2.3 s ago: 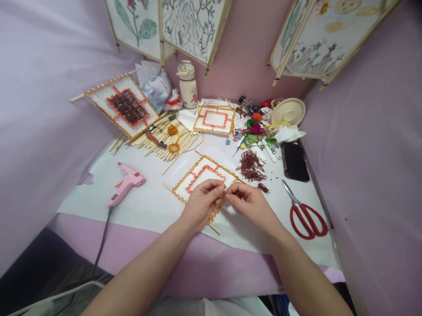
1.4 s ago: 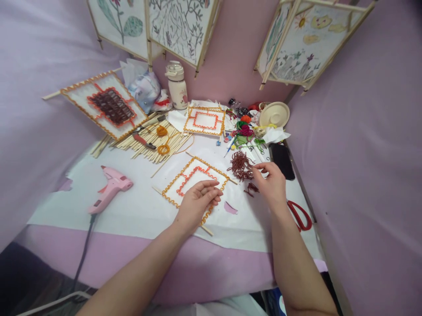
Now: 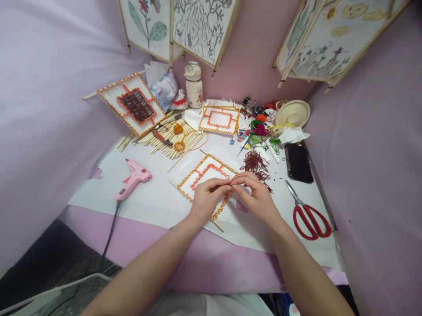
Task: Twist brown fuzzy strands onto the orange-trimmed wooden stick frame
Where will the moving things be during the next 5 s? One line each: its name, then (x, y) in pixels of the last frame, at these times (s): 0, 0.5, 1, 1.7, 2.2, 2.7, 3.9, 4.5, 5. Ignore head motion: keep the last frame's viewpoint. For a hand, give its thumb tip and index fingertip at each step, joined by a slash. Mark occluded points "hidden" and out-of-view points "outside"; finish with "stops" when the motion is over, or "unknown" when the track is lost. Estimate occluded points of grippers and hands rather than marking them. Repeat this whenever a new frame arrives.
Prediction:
small bundle of brown yarn strands: (229, 183) (229, 185) (228, 186) (231, 192) (226, 187) (213, 178) (234, 199) (231, 189) (231, 190)
left hand: (232, 188)/(231, 183) (228, 182)/(229, 181) (228, 184)/(228, 184) (231, 194)/(239, 188) (229, 185)/(228, 189) (217, 172)/(215, 175) (239, 202)/(237, 205) (232, 185)/(233, 187) (234, 188)/(234, 192)
right hand: (233, 186)/(231, 188) (235, 183)/(228, 175) (225, 189)/(227, 198) (227, 196)/(226, 208) (230, 194)/(223, 200) (236, 201)/(235, 200) (237, 193)/(237, 195) (238, 192)/(234, 193) (236, 190)/(232, 188)

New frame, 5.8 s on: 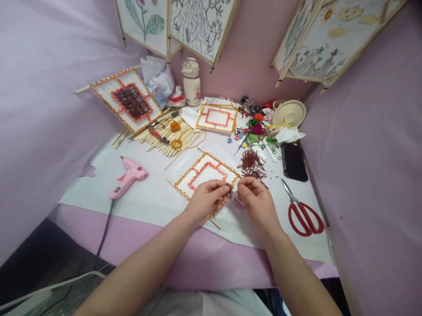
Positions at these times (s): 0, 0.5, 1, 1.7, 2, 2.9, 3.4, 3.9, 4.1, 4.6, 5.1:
left hand: (233, 187)/(230, 190) (234, 191)/(231, 195) (233, 187)/(232, 193) (228, 184)/(229, 183) (228, 182)/(226, 183) (226, 184)/(229, 184) (231, 189)/(232, 187) (230, 186)/(230, 185) (229, 184)/(228, 185) (233, 191)/(232, 193) (226, 182)/(227, 183)
right hand: (237, 185)/(238, 186) (236, 192)/(231, 191) (236, 187)/(236, 185) (228, 192)/(229, 197) (260, 178)/(258, 179) (240, 192)/(241, 195) (235, 189)/(235, 194) (234, 187)/(237, 190) (232, 188)/(233, 188) (236, 188)/(235, 192) (270, 174)/(266, 174)

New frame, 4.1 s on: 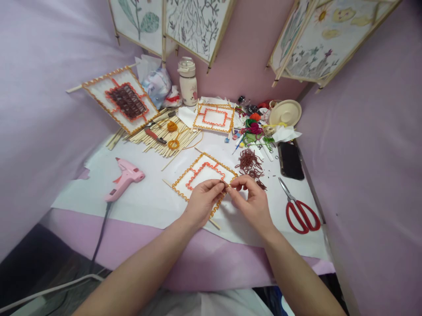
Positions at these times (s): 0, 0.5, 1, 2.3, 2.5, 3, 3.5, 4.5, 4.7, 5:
left hand: (228, 184)/(226, 185) (232, 191)/(231, 193) (225, 182)/(225, 183) (230, 191)/(232, 193) (230, 190)/(231, 190) (229, 188)/(231, 190) (234, 193)/(233, 195) (232, 187)/(229, 192) stops
right hand: (230, 188)/(231, 188) (235, 188)/(233, 192) (268, 173)/(264, 173) (236, 181)/(237, 182) (242, 185)/(238, 177) (239, 186)/(235, 186) (234, 188)/(231, 188) (234, 187)/(231, 189) (232, 187)/(231, 189) (230, 188)/(232, 182)

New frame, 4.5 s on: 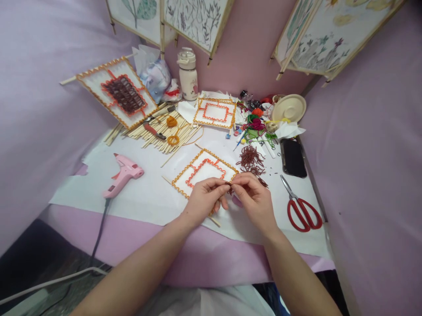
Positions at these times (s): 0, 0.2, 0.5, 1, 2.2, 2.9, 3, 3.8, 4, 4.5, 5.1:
left hand: (233, 185)/(230, 189) (233, 187)/(231, 190) (232, 186)/(231, 189) (236, 190)/(233, 195) (233, 191)/(235, 189) (235, 195)/(239, 185) (236, 196)/(240, 186) (225, 180)/(224, 179) (229, 183)/(228, 183) (225, 182)/(228, 182) (228, 186)/(229, 183)
right hand: (235, 185)/(232, 186) (233, 185)/(232, 187) (231, 185)/(233, 179) (234, 191)/(232, 187) (241, 187)/(228, 186) (236, 191)/(234, 200) (236, 191)/(234, 200) (255, 177)/(253, 174) (257, 175)/(257, 175) (254, 173)/(253, 176) (233, 182)/(230, 184)

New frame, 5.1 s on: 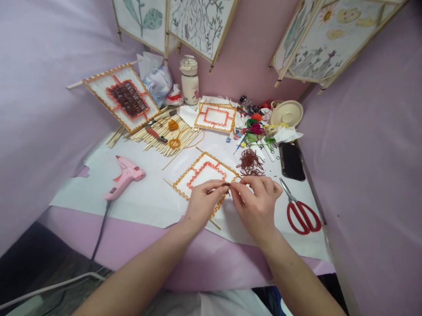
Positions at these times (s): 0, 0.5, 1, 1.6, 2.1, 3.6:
small bundle of brown yarn strands: (228, 187) (219, 181) (222, 184) stops
small clump of brown yarn pieces: (263, 186) (263, 186) (259, 185) (256, 184) (253, 182) (250, 194)
left hand: (229, 188)/(230, 185) (223, 180)/(224, 179) stops
right hand: (234, 185)/(232, 186) (224, 200)/(220, 176) (241, 191)/(231, 179) (259, 178)/(258, 180) (268, 175)/(265, 177) (262, 176)/(260, 178)

